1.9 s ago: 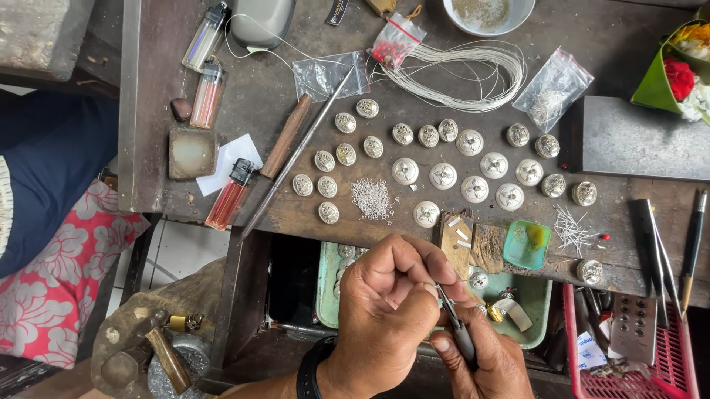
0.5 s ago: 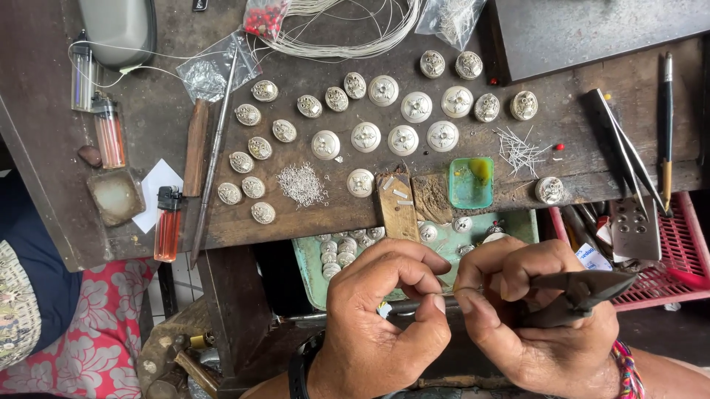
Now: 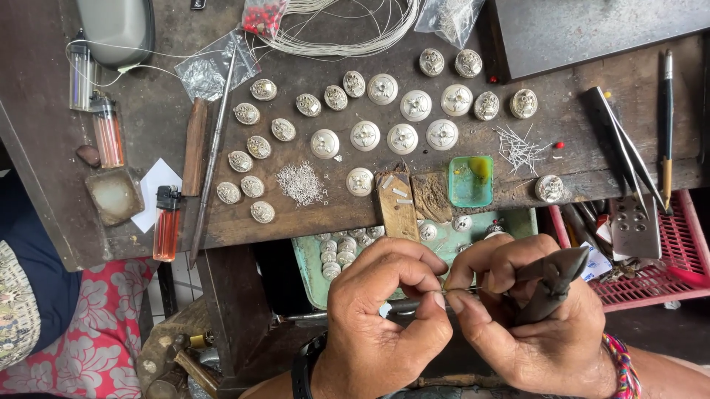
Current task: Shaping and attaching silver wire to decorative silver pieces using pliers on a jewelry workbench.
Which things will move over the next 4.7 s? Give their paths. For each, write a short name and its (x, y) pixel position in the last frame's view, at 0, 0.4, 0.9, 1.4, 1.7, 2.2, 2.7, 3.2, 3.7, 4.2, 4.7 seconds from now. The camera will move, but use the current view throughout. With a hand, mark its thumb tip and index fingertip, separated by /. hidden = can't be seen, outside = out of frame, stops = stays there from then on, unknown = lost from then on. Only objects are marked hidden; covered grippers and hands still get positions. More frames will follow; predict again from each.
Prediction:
dark metal pliers: (546, 286) (540, 260) (527, 247) (534, 249) (536, 249) (544, 261) (429, 310) (423, 309) (425, 303) (427, 306) (551, 283)
short thin silver wire: (449, 290) (459, 287) (457, 286) (460, 283) (461, 284) (430, 297) (363, 282) (381, 275) (383, 269) (380, 269) (447, 305)
left hand: (431, 298)/(432, 296) (442, 296)/(442, 299) (432, 293)/(440, 293) (436, 294)/(442, 290) (438, 292)/(443, 294) (414, 299)/(415, 306) (350, 296)/(337, 302) (353, 295)/(334, 304) (352, 290)/(333, 299) (351, 279)/(340, 290) (418, 319)/(417, 323)
right hand: (457, 301)/(498, 286) (461, 294)/(499, 280) (456, 292)/(494, 275) (455, 292)/(497, 278) (457, 292)/(499, 278) (466, 301)/(494, 273) (406, 327)/(400, 277) (402, 323)/(401, 253) (404, 316)/(405, 256) (406, 314)/(404, 289) (475, 292)/(509, 287)

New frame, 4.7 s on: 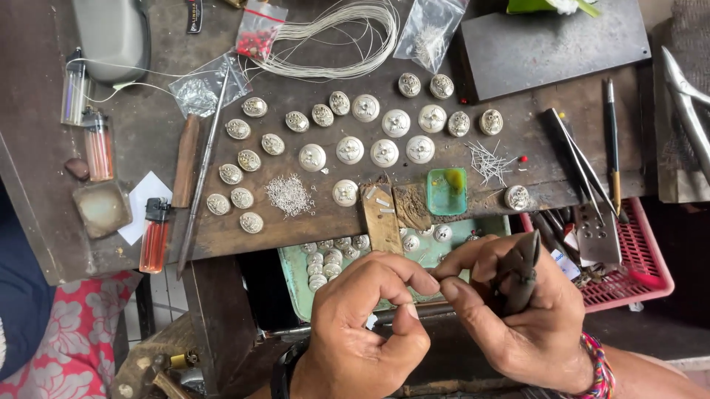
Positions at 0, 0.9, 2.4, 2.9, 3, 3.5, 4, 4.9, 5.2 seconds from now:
dark metal pliers: (519, 275) (544, 303) (510, 282) (508, 267) (506, 256) (500, 257) (503, 265) (515, 259) (475, 297)
short thin silver wire: (428, 298) (440, 294) (438, 292) (443, 290) (443, 291) (436, 292) (438, 290) (430, 290) (394, 287)
left hand: (402, 311)/(401, 313) (424, 301)/(422, 301) (419, 297)/(422, 296) (432, 294)/(431, 298) (431, 295)/(433, 294) (418, 295)/(426, 292) (418, 295)/(425, 292) (415, 291)/(413, 298) (375, 296)/(369, 299)
right hand: (453, 287)/(484, 281) (459, 297)/(496, 286) (443, 299)/(478, 286) (449, 293)/(477, 283) (448, 293)/(480, 281) (440, 294)/(472, 283) (439, 295)/(472, 283) (443, 294)/(479, 277) (441, 311)/(441, 287)

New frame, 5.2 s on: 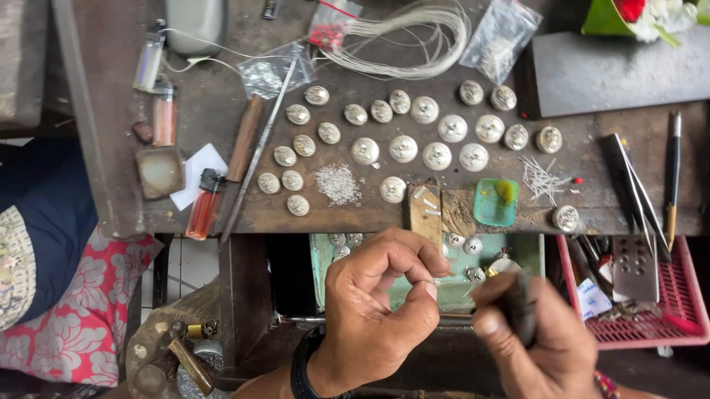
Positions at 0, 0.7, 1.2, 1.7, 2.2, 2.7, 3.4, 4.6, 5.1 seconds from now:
dark metal pliers: (519, 308) (447, 315) (446, 312) (448, 308) (565, 302) (586, 326) (599, 309) (571, 298) (563, 276)
short thin silver wire: (448, 283) (433, 275) (428, 273) (424, 272) (489, 299) (497, 281) (497, 299) (490, 299) (495, 297)
left hand: (427, 289)/(423, 291) (410, 286)/(396, 292) (406, 281)/(390, 287) (409, 272)/(396, 282) (466, 306)/(464, 313) (473, 301)/(473, 299) (484, 299)/(485, 300) (477, 300)/(480, 303) (490, 297)/(491, 299)
right hand: (482, 317)/(482, 293) (419, 324)/(425, 257) (419, 322)/(423, 273) (424, 321)/(425, 277) (494, 298)/(534, 298) (505, 299)/(559, 302) (511, 310)/(555, 299) (495, 308)/(535, 301) (502, 300)/(535, 294)

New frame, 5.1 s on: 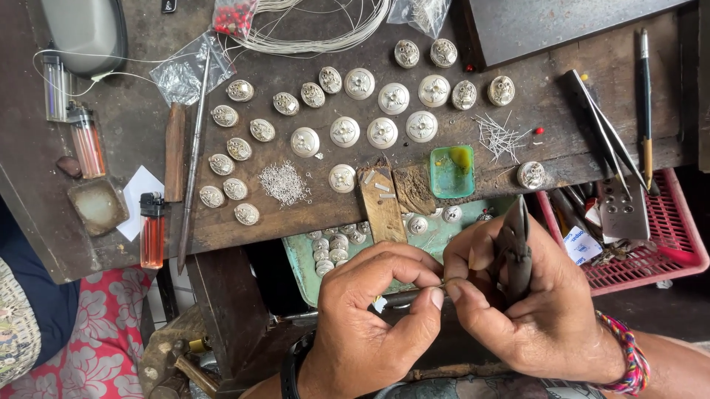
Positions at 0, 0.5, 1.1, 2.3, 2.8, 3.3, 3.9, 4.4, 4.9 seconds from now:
dark metal pliers: (515, 248) (507, 248) (505, 252) (524, 254) (416, 310) (407, 304) (416, 296) stops
short thin silver wire: (444, 285) (438, 289) (437, 287) (422, 293) (354, 289) (371, 277) (379, 267) (378, 259) (380, 261)
left hand: (435, 287)/(437, 289) (425, 292)/(430, 293) (420, 292)/(425, 294) (402, 289)/(401, 296) (342, 294)/(328, 301) (350, 304)/(325, 304) (352, 283)/(328, 293) (358, 279)/(335, 288) (362, 273)/(343, 286)
right hand: (454, 284)/(487, 273) (450, 286)/(481, 274) (445, 288)/(479, 276) (452, 289)/(484, 272) (388, 323)/(383, 296) (383, 316)/(381, 239) (397, 309)/(392, 258) (394, 307)/(392, 248) (394, 306)/(385, 255)

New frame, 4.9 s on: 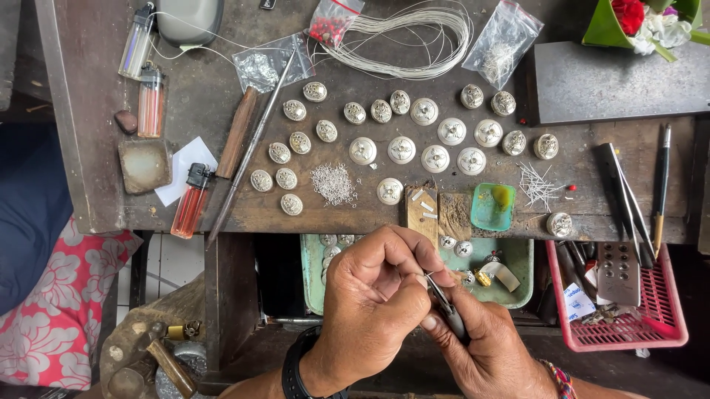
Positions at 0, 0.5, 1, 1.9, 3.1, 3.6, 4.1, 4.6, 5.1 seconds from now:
dark metal pliers: (450, 314) (467, 321) (545, 334) (543, 302) (547, 301) (527, 306) (532, 309) (543, 306) (539, 303)
short thin silver wire: (428, 275) (431, 283) (481, 302) (490, 305) (494, 298) (496, 299) (496, 304) (490, 301) (485, 302)
left hand: (421, 280)/(408, 288) (420, 275)/(415, 286) (463, 319)/(470, 324) (467, 311)/(473, 312) (484, 295)/(483, 295) (475, 299)/(482, 295) (478, 303)/(481, 303) (478, 300)/(477, 305) (471, 302)/(475, 304)
right hand: (424, 321)/(422, 272) (436, 322)/(443, 308) (485, 308)/(530, 306) (506, 291)/(507, 285) (504, 297)/(507, 304) (496, 300)/(498, 304) (493, 310)/(496, 289) (490, 311)/(507, 296) (485, 311)/(506, 290)

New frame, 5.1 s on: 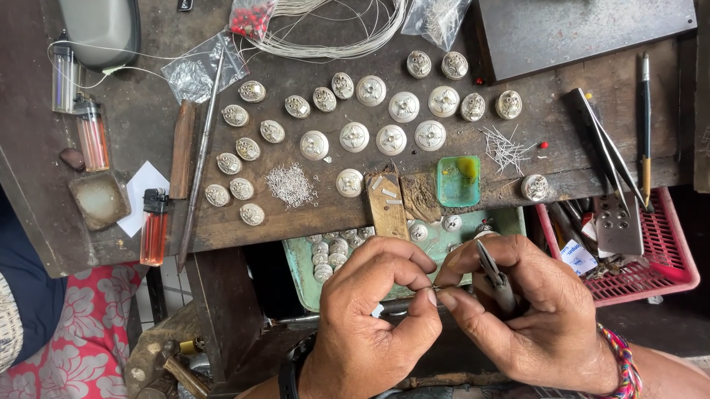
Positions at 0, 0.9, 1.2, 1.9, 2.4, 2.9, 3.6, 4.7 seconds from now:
dark metal pliers: (498, 280) (493, 265) (491, 267) (494, 269) (491, 269) (490, 270) (500, 266) (433, 309)
short thin silver wire: (439, 288) (439, 291) (437, 290) (436, 291) (432, 290) (433, 292) (436, 287) (380, 283)
left hand: (422, 292)/(423, 295) (423, 292)/(428, 293) (420, 292)/(425, 293) (420, 293)/(425, 293) (418, 295)/(423, 292) (419, 296)/(423, 294) (424, 288)/(423, 294) (369, 286)/(360, 300)
right hand: (445, 296)/(462, 271) (449, 289)/(463, 280) (447, 291)/(461, 279) (444, 289)/(462, 280) (442, 294)/(459, 278) (441, 294)/(458, 280) (445, 288)/(468, 276) (408, 324)/(400, 284)

